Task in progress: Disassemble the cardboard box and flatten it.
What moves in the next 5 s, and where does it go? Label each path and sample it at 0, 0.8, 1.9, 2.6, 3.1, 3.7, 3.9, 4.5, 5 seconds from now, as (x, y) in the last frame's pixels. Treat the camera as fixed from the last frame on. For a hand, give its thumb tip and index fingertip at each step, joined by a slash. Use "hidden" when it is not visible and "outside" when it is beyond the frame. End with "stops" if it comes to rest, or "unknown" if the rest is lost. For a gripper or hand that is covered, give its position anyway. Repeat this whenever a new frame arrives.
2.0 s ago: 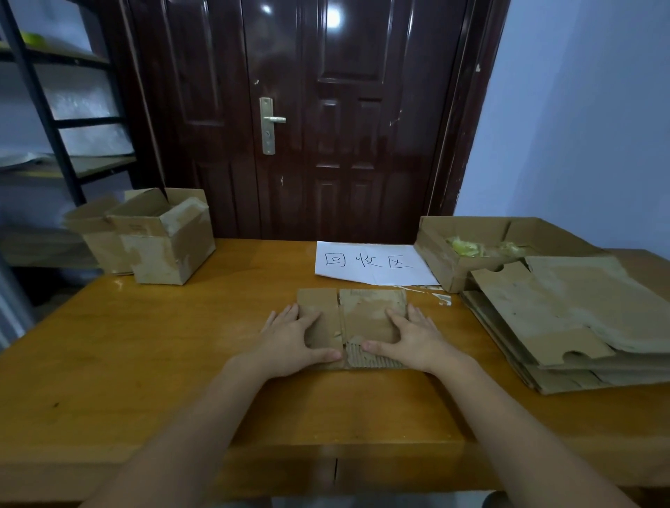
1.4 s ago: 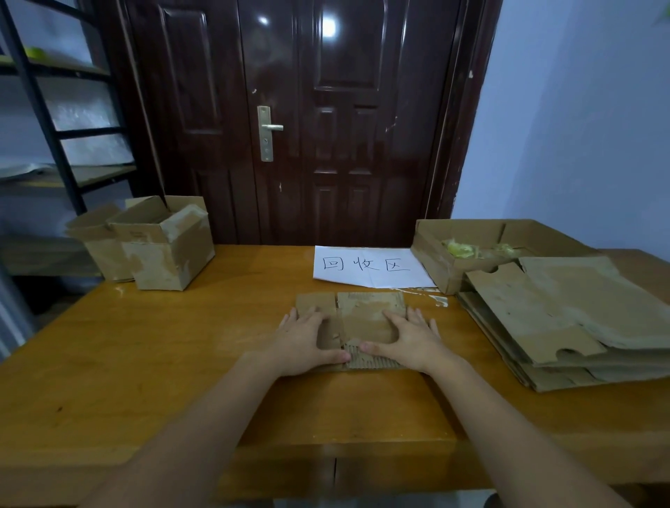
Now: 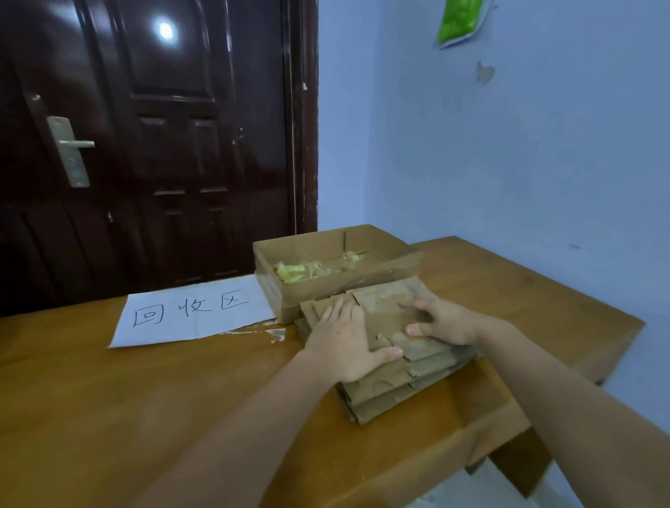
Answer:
flattened cardboard box: (382, 327) (382, 339) hidden hidden (355, 327) stops
small taped cardboard box: hidden hidden outside outside outside (44, 401) (60, 396) (61, 398) (77, 391)
left hand: (403, 347)/(360, 308) (385, 334)/(369, 309) outside outside (13, 398)/(11, 348) (79, 379)/(66, 339) (102, 417)/(81, 345) (104, 404)/(85, 345) (113, 406)/(82, 344)
right hand: (403, 331)/(400, 305) (393, 323)/(399, 310) outside outside (48, 391)/(17, 368) (110, 403)/(82, 379) (117, 427)/(90, 392) (40, 399)/(40, 358) (83, 391)/(143, 335)

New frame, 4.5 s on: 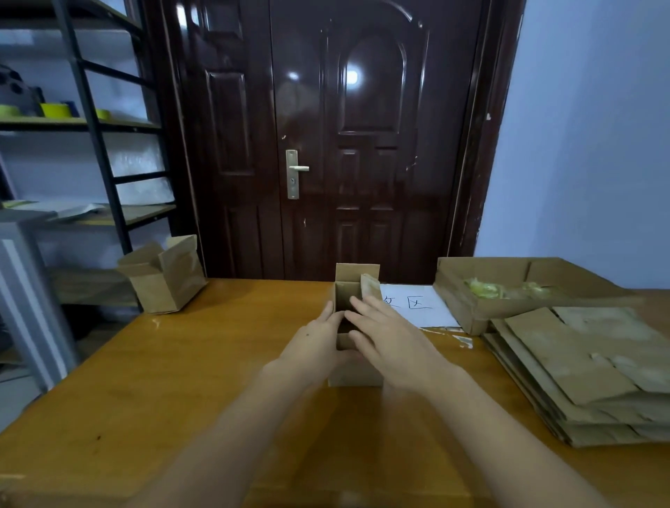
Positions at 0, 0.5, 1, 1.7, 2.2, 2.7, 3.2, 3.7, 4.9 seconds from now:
small taped cardboard box: (356, 333) (357, 333) (356, 333) (337, 335) (333, 337) (333, 340) (338, 334) (340, 335) (370, 350)
left hand: (360, 349)/(346, 306) (365, 352)/(344, 305) (366, 353)/(347, 306) (331, 339)/(328, 316) (346, 327)/(331, 286) (333, 346)/(307, 289) (317, 346)/(282, 289) (312, 373)/(288, 327) (342, 350)/(320, 314)
right hand: (350, 329)/(343, 305) (365, 333)/(386, 308) (365, 338)/(376, 308) (343, 332)/(371, 299) (351, 345)/(372, 297) (351, 345)/(370, 293) (373, 339)/(399, 292) (368, 375)/(390, 333) (399, 311)/(403, 302)

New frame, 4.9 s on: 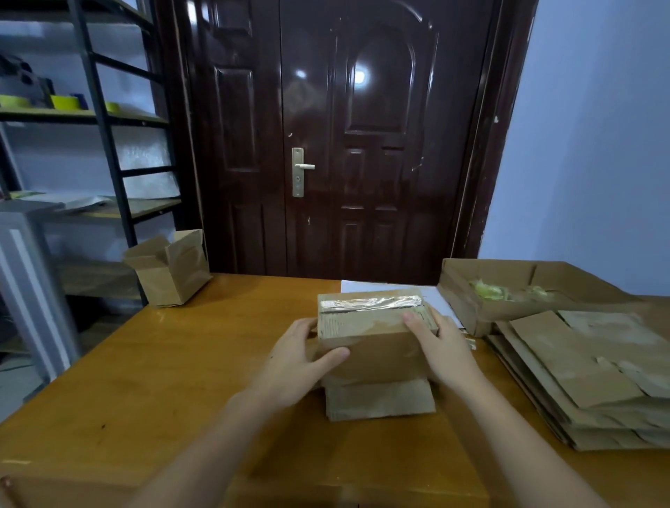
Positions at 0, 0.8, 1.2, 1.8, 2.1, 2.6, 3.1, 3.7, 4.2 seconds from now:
small taped cardboard box: (375, 348) (369, 362) (373, 366) stops
left hand: (347, 348)/(325, 311) (349, 362)/(346, 324) (369, 399)/(365, 342) (386, 398)/(383, 350) (384, 391)/(382, 351) (385, 386)/(382, 348) (383, 382)/(382, 349) (387, 400)/(382, 345) (381, 387)/(384, 342)
right hand: (405, 310)/(408, 302) (403, 319)/(419, 302) (377, 378)/(382, 345) (390, 402)/(389, 352) (394, 390)/(390, 353) (402, 378)/(392, 350) (402, 375)/(391, 350) (390, 396)/(384, 388) (391, 398)/(384, 394)

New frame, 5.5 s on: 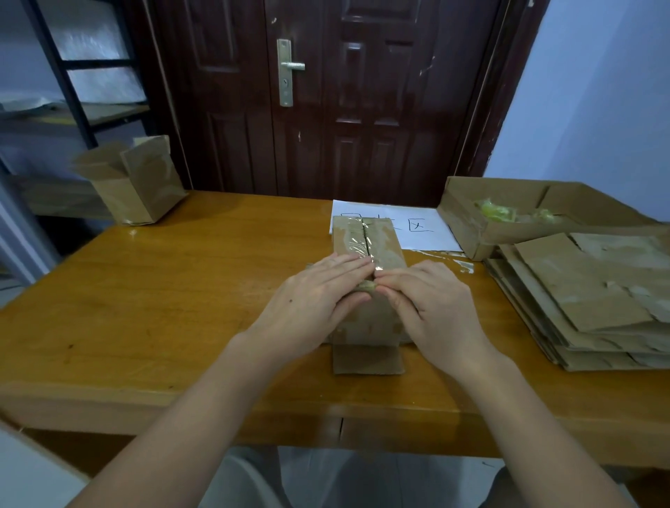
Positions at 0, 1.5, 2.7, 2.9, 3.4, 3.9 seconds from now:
small taped cardboard box: (367, 293) (366, 289) (354, 288) (356, 286) (352, 287) (363, 285)
small scrap of clear tape: (370, 285) (362, 245) (356, 239) (370, 231) (372, 232) (424, 213)
left hand: (366, 294)/(371, 261) (382, 298)/(353, 250) (381, 267)/(340, 241) (378, 268)/(341, 237) (380, 256)/(345, 228) (384, 251)/(351, 232)
right hand: (383, 286)/(377, 278) (365, 245)/(361, 250) (358, 238)/(356, 234) (377, 224)/(373, 230) (371, 235)/(367, 218) (426, 216)/(433, 209)

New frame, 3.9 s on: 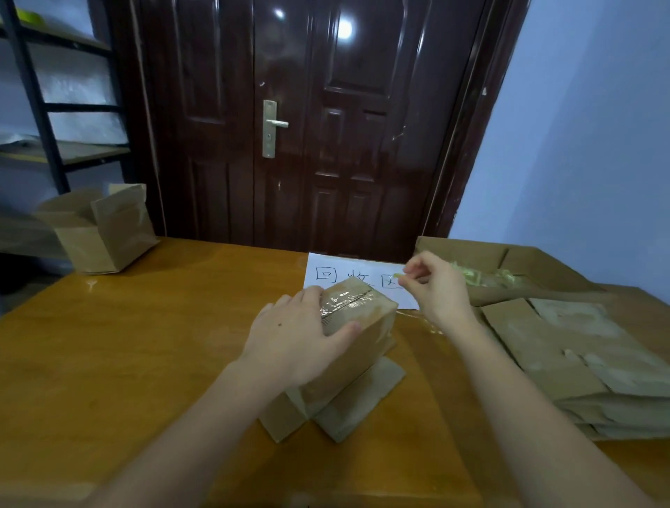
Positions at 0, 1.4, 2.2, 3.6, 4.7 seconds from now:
small taped cardboard box: (337, 352) (359, 347) (360, 348) (360, 378) (366, 376)
small scrap of clear tape: (398, 278) (478, 281) (468, 273) hidden hidden
left hand: (358, 319)/(327, 295) (359, 314)/(349, 297) (361, 313)/(350, 300) (332, 326)/(347, 310) (333, 362)/(345, 350)
right hand: (400, 281)/(406, 275) (478, 300)/(475, 280) (474, 276)/(472, 275) (343, 347)/(348, 313) (356, 361)/(354, 324)

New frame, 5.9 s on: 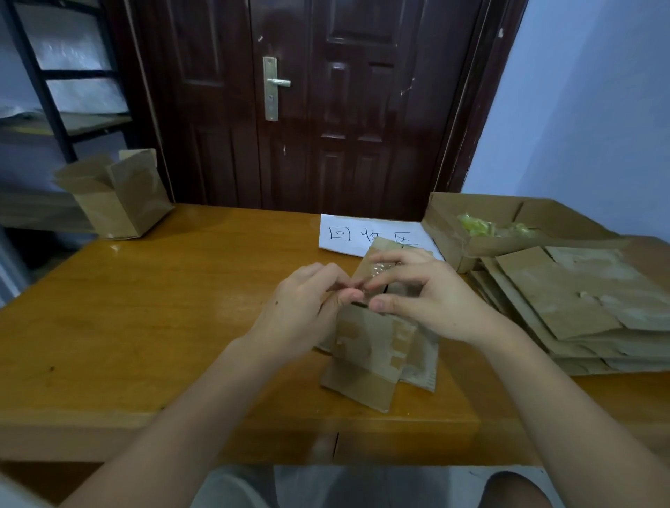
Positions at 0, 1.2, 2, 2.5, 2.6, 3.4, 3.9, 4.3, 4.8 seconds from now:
small taped cardboard box: (382, 319) (387, 318) (392, 315) (392, 316) (391, 316) (375, 314) (359, 307) stops
long strip of clear tape: (375, 275) (367, 283) (381, 260) (381, 268) (380, 267) (376, 263) (408, 243) (376, 249) (406, 244)
left hand: (356, 288)/(350, 285) (373, 311)/(353, 302) (415, 306)/(378, 283) (417, 300)/(378, 279) (421, 302)/(375, 275) (408, 297)/(378, 270) (375, 299)/(355, 271) (388, 273)/(359, 258) (389, 275)/(361, 254)
right hand: (369, 302)/(362, 286) (378, 283)/(361, 287) (384, 256)/(377, 257) (380, 279)/(378, 280) (381, 272)/(383, 275) (380, 263)/(365, 264) (423, 236)/(419, 233) (378, 249)/(371, 255) (417, 238)/(404, 237)

